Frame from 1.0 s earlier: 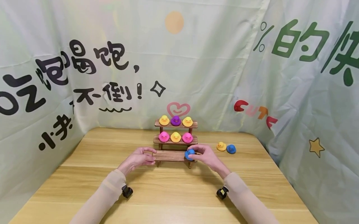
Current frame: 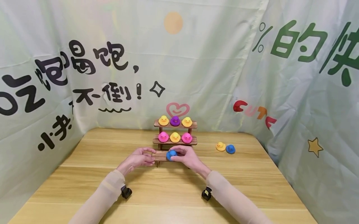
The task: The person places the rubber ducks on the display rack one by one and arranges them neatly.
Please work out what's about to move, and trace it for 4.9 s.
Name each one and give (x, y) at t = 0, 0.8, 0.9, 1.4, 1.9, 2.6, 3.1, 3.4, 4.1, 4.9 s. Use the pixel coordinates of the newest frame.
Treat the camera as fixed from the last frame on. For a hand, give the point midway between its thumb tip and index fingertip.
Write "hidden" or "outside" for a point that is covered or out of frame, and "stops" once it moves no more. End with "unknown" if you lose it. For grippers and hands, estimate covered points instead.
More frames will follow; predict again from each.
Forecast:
blue rubber duck: (171, 156) (163, 154) stops
right hand: (173, 155) (164, 153) (164, 153) (163, 153) (163, 153) (172, 151) (181, 153) (188, 153) (207, 146) (222, 143)

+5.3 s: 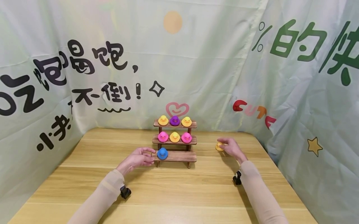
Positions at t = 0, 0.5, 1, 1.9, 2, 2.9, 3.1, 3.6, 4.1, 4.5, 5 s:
yellow rubber duck: (220, 147) (217, 149) (215, 149) (211, 148) (211, 148) (205, 147) (204, 148) (198, 153) (191, 156) (186, 155) (180, 154)
right hand: (222, 143) (218, 148) (216, 146) (212, 145) (212, 146) (206, 146) (205, 147) (200, 151) (192, 154) (188, 153) (182, 154)

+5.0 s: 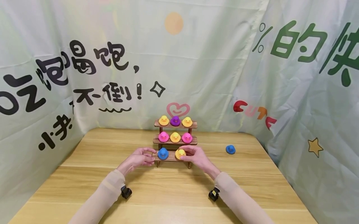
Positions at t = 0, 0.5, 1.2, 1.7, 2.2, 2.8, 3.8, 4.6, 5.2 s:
right hand: (182, 154) (177, 154) (175, 154) (175, 154) (182, 152) (195, 150) (215, 146) (229, 144) (234, 144)

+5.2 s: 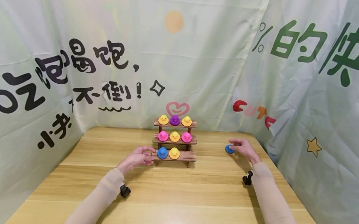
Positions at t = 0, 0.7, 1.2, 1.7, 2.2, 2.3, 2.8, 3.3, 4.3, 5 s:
blue rubber duck: (230, 149) (230, 149) (227, 149) (222, 148) (214, 147) (212, 148) (208, 148) (199, 153) (191, 154) (186, 154)
right hand: (233, 144) (232, 147) (231, 146) (226, 146) (217, 145) (216, 146) (211, 147) (202, 151) (193, 152) (188, 154)

